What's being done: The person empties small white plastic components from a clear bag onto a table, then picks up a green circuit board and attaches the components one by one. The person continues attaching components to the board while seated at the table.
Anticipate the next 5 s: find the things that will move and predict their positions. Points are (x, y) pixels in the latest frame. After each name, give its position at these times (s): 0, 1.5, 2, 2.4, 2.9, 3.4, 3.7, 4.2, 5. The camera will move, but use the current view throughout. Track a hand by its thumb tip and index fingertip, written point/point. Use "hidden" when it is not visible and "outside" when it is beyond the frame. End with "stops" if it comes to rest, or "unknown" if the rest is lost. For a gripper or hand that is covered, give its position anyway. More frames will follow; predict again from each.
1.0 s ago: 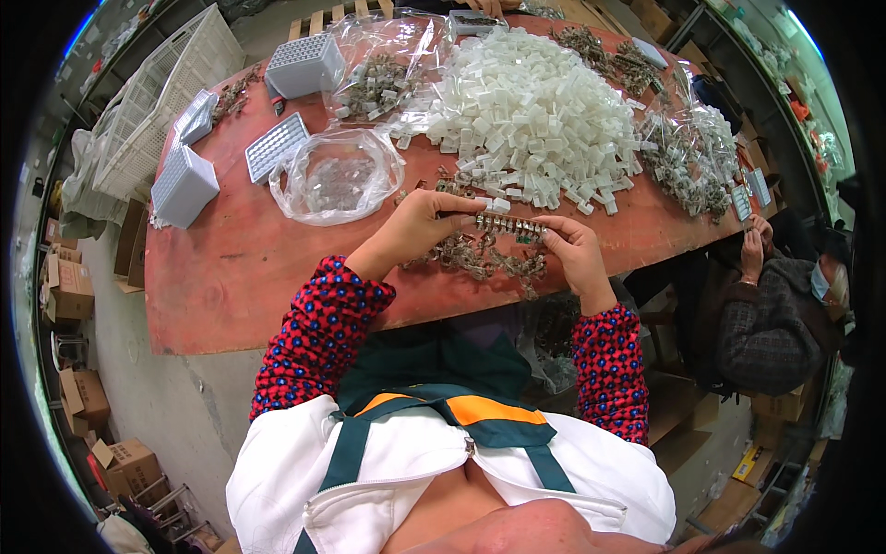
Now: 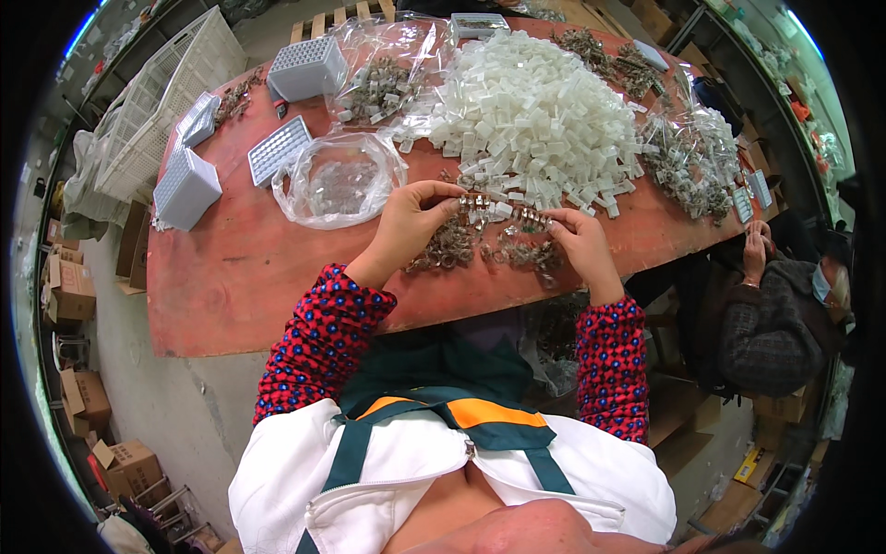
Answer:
strip of metal clips: (504, 211) (487, 216) (486, 216) (476, 216) (464, 232) hidden hidden hidden hidden
strip of metal clips: hidden hidden hidden hidden hidden (527, 213) (518, 213) (518, 213) (505, 217)
left hand: (455, 204)/(460, 196) (468, 221)/(475, 195) (470, 217)/(473, 205) (466, 217)/(471, 208) (455, 233)/(457, 222) (464, 198)/(464, 183) (486, 217)/(486, 204) (489, 215)/(494, 201) (482, 212)/(487, 197)
right hand: (551, 226)/(545, 213) (502, 221)/(491, 209) (497, 220)/(492, 207) (488, 225)/(485, 216) (473, 237)/(474, 238) (544, 221)/(553, 216) (536, 218)/(544, 210) (541, 218)/(540, 208) (526, 227)/(519, 215)

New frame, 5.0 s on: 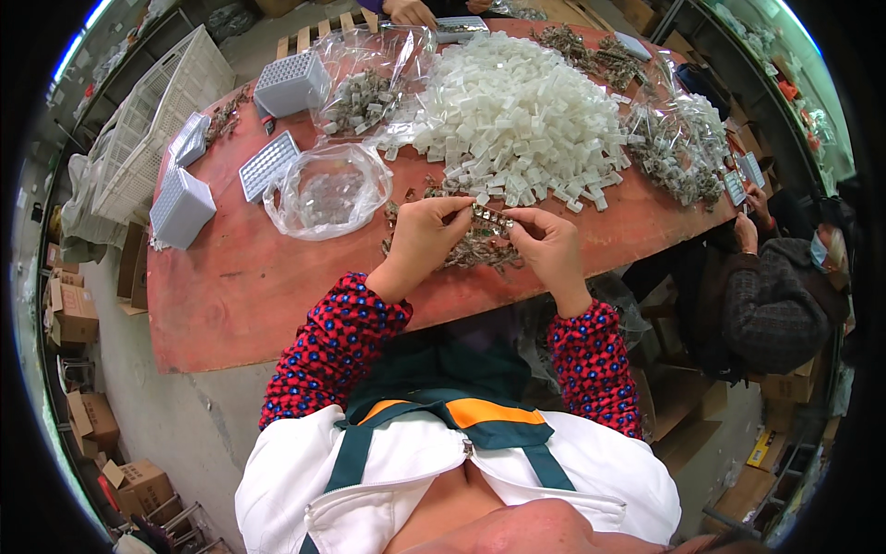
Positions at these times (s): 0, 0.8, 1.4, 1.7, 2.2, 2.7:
right hand: (513, 226)/(506, 214) (512, 224)/(502, 212) (511, 224)/(502, 210) (504, 225)/(499, 216) (503, 217)/(497, 206) (496, 221)/(488, 213)

